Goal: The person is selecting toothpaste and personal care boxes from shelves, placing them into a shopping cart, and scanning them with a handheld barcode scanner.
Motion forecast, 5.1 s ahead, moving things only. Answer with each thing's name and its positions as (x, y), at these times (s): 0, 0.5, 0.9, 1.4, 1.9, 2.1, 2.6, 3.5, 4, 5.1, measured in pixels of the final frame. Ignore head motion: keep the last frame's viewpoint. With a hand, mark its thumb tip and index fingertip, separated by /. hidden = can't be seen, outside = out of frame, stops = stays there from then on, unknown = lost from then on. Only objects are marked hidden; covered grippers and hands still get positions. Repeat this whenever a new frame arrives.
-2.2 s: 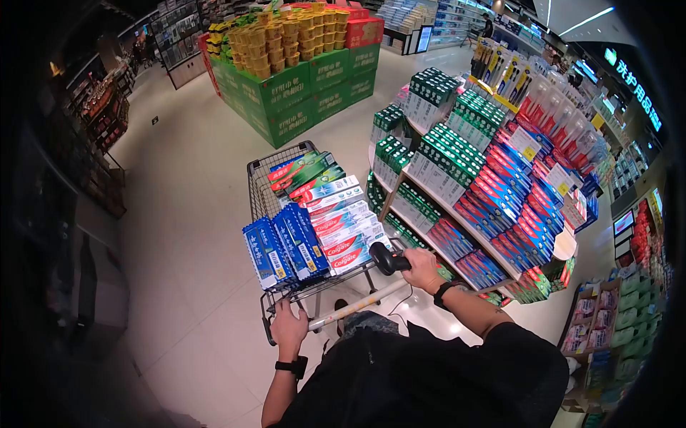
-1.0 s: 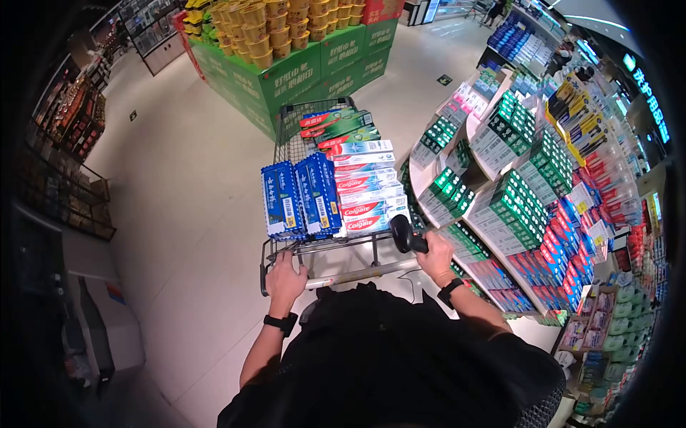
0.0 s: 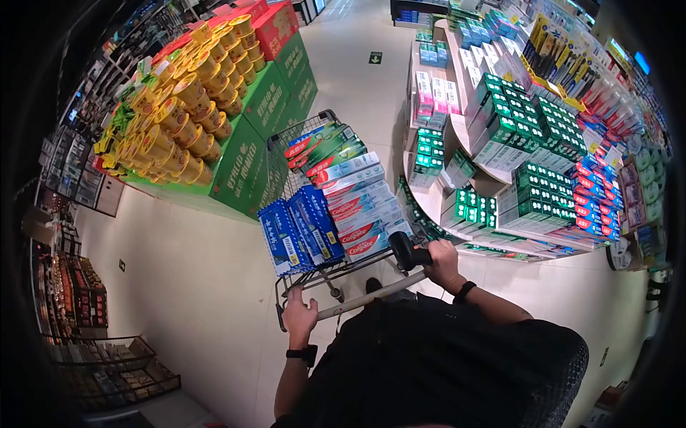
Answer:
metal shopping cart: (327, 212) (320, 163) (319, 127) (319, 90) (337, 57) (335, 49) (346, 36) (355, 15) (364, 6) outside
black handheld barcode scanner: (406, 251) (382, 197) (378, 150) (380, 111) (381, 77) (375, 67) (378, 52) (381, 31) (384, 20) (393, 2)
left hand: (312, 297)/(301, 284) (290, 240)/(283, 227) (284, 191)/(279, 180) (289, 135)/(285, 129) (299, 95)/(297, 88) (298, 89)/(297, 82) (304, 72)/(304, 67) (319, 36)/(319, 33) (328, 21)/(329, 20) (349, 0)/outside
right hand: (423, 255)/(428, 250) (399, 207)/(404, 199) (389, 165)/(395, 154) (386, 122)/(390, 116) (388, 88)/(391, 81) (383, 77)/(387, 72) (384, 59)/(389, 56) (383, 37)/(387, 33) (386, 24)/(390, 21) (392, 7)/(396, 3)

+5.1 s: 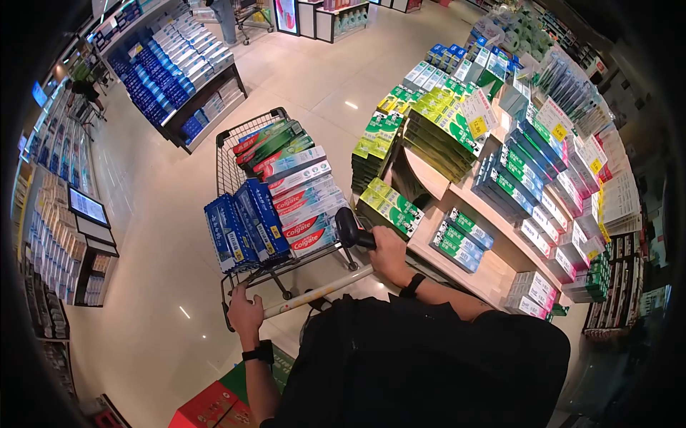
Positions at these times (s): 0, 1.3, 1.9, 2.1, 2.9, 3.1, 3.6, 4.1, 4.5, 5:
metal shopping cart: (277, 210) (269, 100) (286, 75) (288, 67) (318, 42) (325, 37) (348, 26) (369, 20) (385, 17) (397, 14)
black handheld barcode scanner: (352, 231) (302, 137) (309, 109) (313, 100) (336, 71) (344, 63) (365, 48) (380, 39) (392, 33) (406, 27)
left hand: (255, 295)/(246, 282) (216, 156)/(217, 146) (233, 113)/(236, 106) (242, 99)/(244, 93) (273, 60)/(276, 57) (283, 53)/(286, 51) (310, 37)/(312, 35) (331, 26)/(333, 25) (347, 20)/(349, 20) (362, 16)/(364, 15)
right hand: (370, 245)/(374, 235) (313, 154)/(317, 143) (314, 120)/(318, 115) (315, 111)/(319, 106) (335, 78)/(339, 74) (344, 70)/(348, 66) (365, 53)/(368, 49) (378, 43)/(382, 40) (390, 36)/(394, 34) (405, 31)/(408, 29)

